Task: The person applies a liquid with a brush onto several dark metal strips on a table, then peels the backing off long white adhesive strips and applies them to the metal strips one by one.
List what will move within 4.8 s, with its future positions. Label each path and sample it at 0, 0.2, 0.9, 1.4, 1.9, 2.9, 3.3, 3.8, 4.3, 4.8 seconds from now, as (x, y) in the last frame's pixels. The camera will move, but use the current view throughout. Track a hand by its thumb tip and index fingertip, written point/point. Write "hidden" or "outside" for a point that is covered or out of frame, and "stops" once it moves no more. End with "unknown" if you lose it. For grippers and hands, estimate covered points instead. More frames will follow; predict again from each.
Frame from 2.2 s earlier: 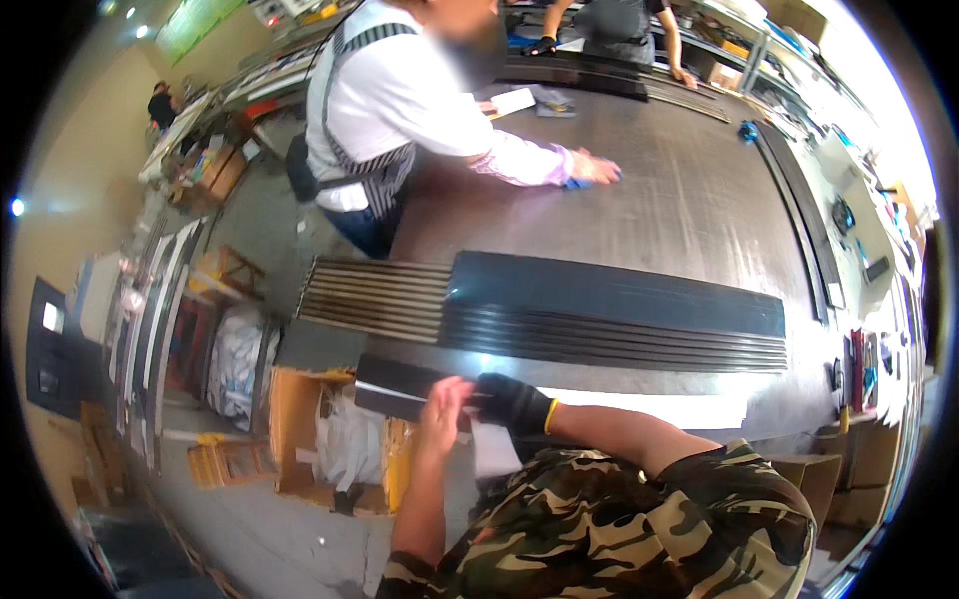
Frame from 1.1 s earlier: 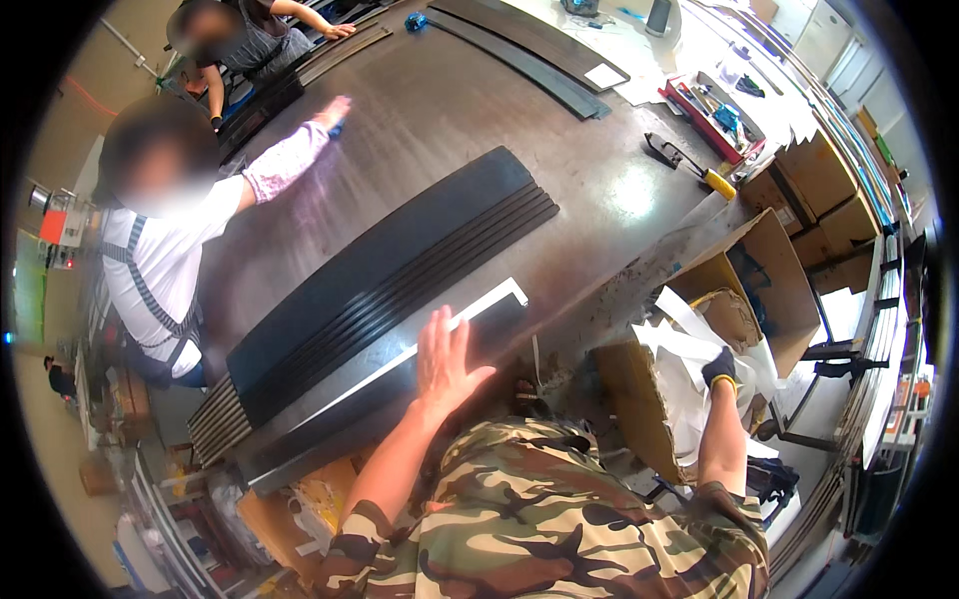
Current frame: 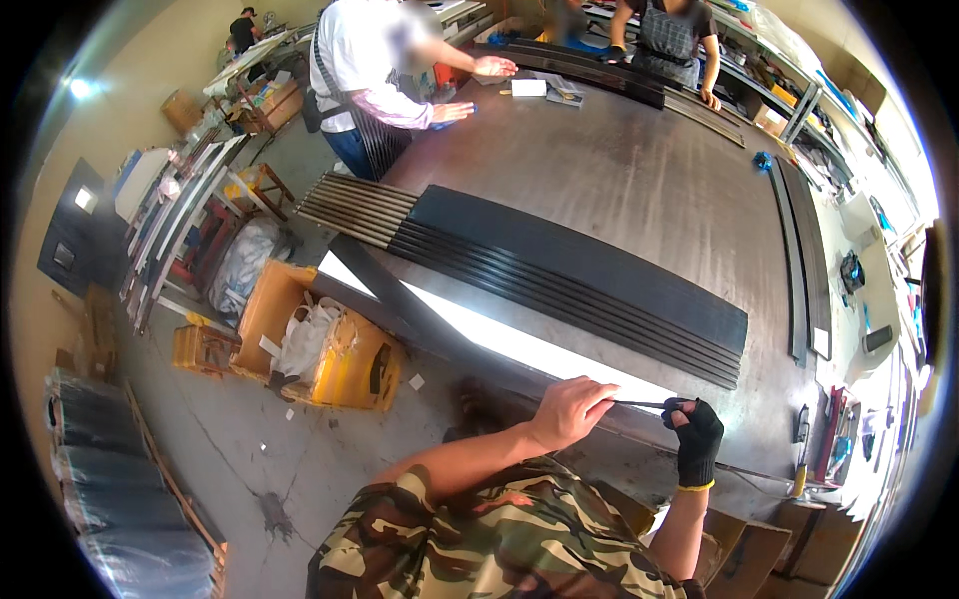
long dark strip with glossy blue face: (479, 356) (488, 357) (519, 372) (507, 360) (508, 359) (590, 287) (593, 297) (566, 283) (565, 300) (567, 300)
left hand: (611, 406)/(616, 388) (546, 319)/(519, 289) (449, 361)/(468, 335) (343, 287)/(344, 285) (348, 297)/(345, 294) (366, 183)/(363, 185) (371, 176)/(369, 176) (392, 191)/(387, 192) (399, 234)/(392, 233) (402, 236)/(395, 237)
right hand: (677, 412)/(673, 407) (689, 411)/(685, 411) (768, 427)/(767, 433) (721, 429)/(718, 435) (700, 441)/(708, 445) (731, 372)/(733, 377) (735, 374)/(729, 383) (742, 390)/(736, 398) (745, 387)/(742, 389) (747, 386)/(742, 390)

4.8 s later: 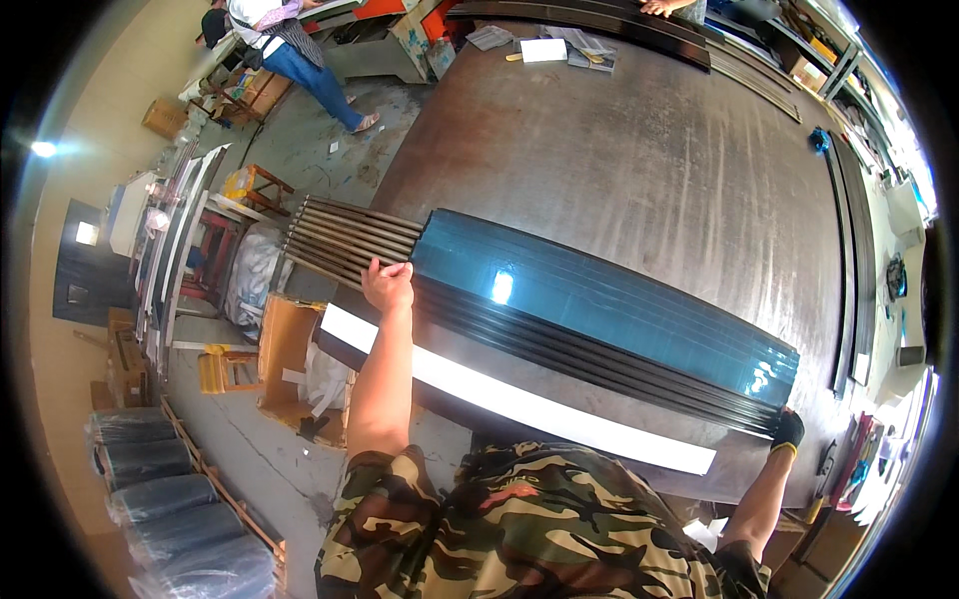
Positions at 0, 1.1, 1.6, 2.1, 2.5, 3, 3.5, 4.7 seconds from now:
long dark strip with glossy blue face: (607, 331) (621, 302) stops
long dark strip with glossy blue face: hidden (497, 394) (488, 384) (476, 382) (476, 384) (473, 388) (543, 405) (573, 484)
white backing paper strip: (506, 401) (507, 388) (522, 374) (509, 374) (501, 377) (489, 385) (712, 519) (728, 580)
left hand: (408, 264)/(400, 265) (337, 316)/(318, 308) (348, 316)/(340, 309) (349, 322)/(343, 315) (337, 314)/(333, 311) (425, 360)/(423, 348) (421, 365)/(408, 357) (653, 475)/(666, 452)
right hand: (785, 404)/(780, 406) (751, 389)/(761, 374) (457, 397)/(443, 376) (458, 393)/(450, 377) (457, 392)/(448, 376) (455, 393)/(448, 390) (691, 579)/(694, 574) (702, 479)/(715, 463)

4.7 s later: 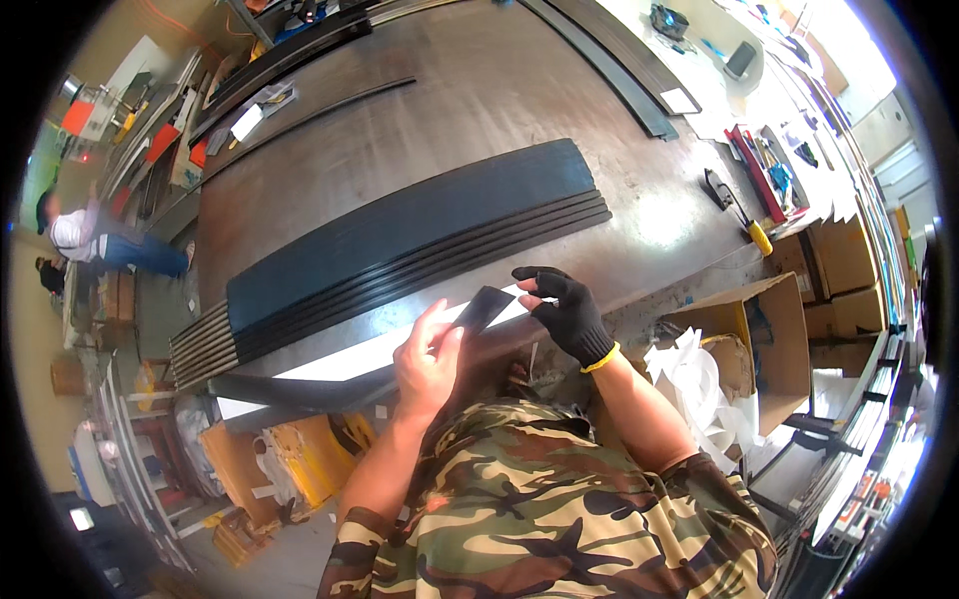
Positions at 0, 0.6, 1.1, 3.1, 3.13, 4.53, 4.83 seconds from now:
long dark strip with glossy blue face: (375, 385) (366, 384) (397, 366) (400, 274) (405, 273) (402, 254) (402, 254)
long dark strip with glossy blue face: hidden hidden hidden hidden hidden (376, 381) (335, 380)
white backing paper strip: (375, 353) (375, 353) (375, 353) (375, 353) (375, 353) (281, 376) (273, 388)
left hand: (457, 331)/(442, 303) (462, 405)/(472, 371) (249, 421)/(253, 415) (224, 339)/(223, 341) (228, 339)/(226, 341) (239, 405)/(226, 412) (244, 403)/(232, 407)
right hand: (524, 300)/(523, 277) (536, 307)/(536, 307) (650, 275)/(656, 278) (622, 201)/(626, 203) (625, 200)/(629, 200) (631, 190)/(640, 181) (339, 366)/(320, 349)

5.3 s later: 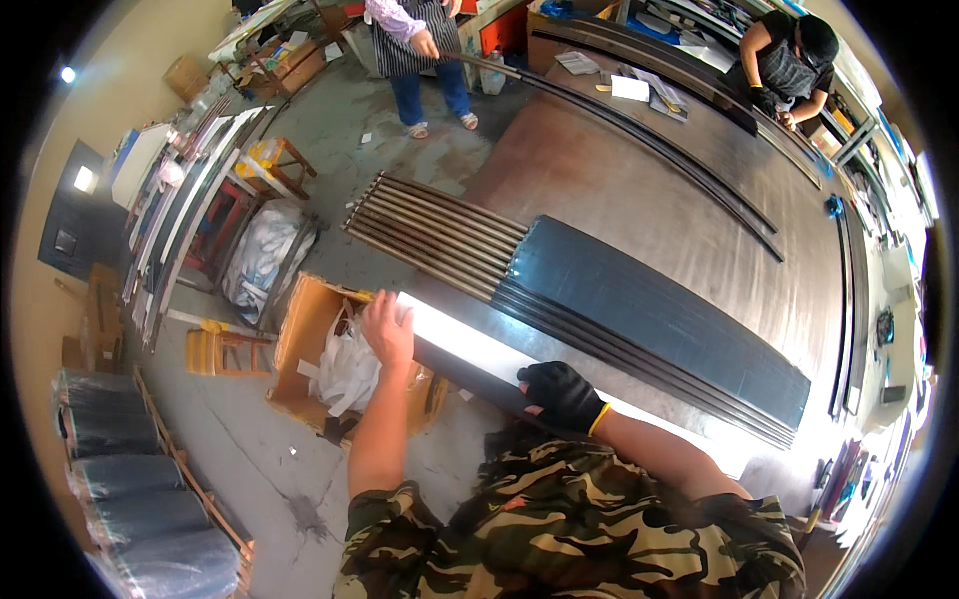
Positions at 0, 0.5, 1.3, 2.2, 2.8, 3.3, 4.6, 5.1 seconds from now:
long dark strip with glossy blue face: (557, 394) (557, 394) (605, 421) (665, 472) (637, 463) (609, 432) (693, 375) (694, 375)
white backing paper strip: (557, 391) (557, 388) (737, 548) (750, 576) hidden hidden hidden hidden
left hand: (410, 312)/(401, 300) (483, 386)/(482, 385) (504, 355)/(493, 344) (707, 474)/(717, 465) (722, 493)/(737, 480) (557, 424)/(568, 409) (455, 241)/(442, 233) (454, 226)/(443, 220)
right hand: (530, 405)/(531, 385) (535, 404)/(525, 385) (705, 598)/(706, 595) (742, 504)/(745, 495) (748, 474)/(750, 470) (796, 484)/(787, 483) (787, 435)/(783, 439) (783, 437)/(778, 439)

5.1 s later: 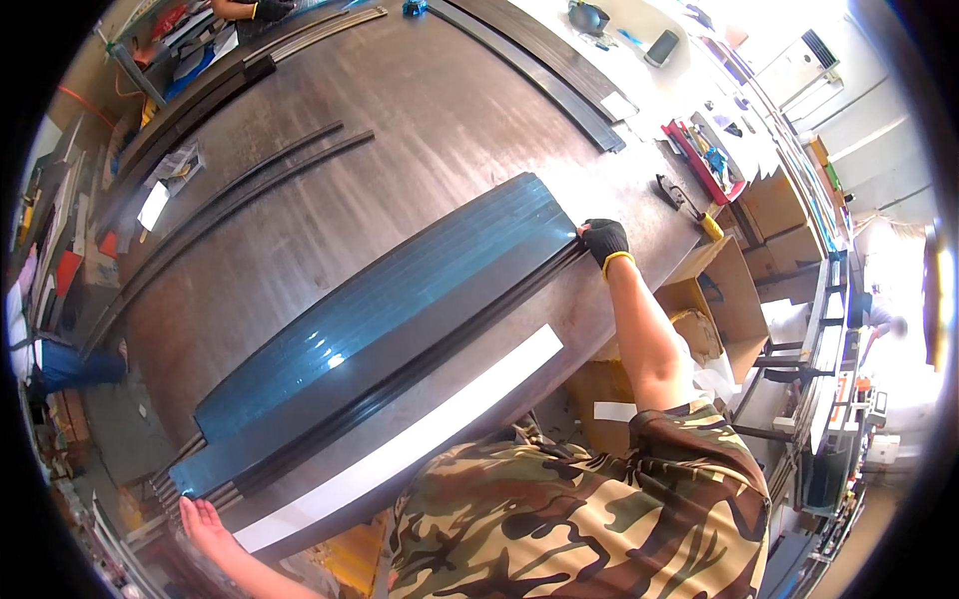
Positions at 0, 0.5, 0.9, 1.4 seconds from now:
left hand: (184, 499)/(182, 494) (206, 481)/(204, 480) (232, 470)/(228, 470) (240, 470)/(235, 470)
right hand: (580, 229)/(581, 232) (588, 229)/(595, 229) (597, 215)/(602, 211) (597, 214)/(600, 211)

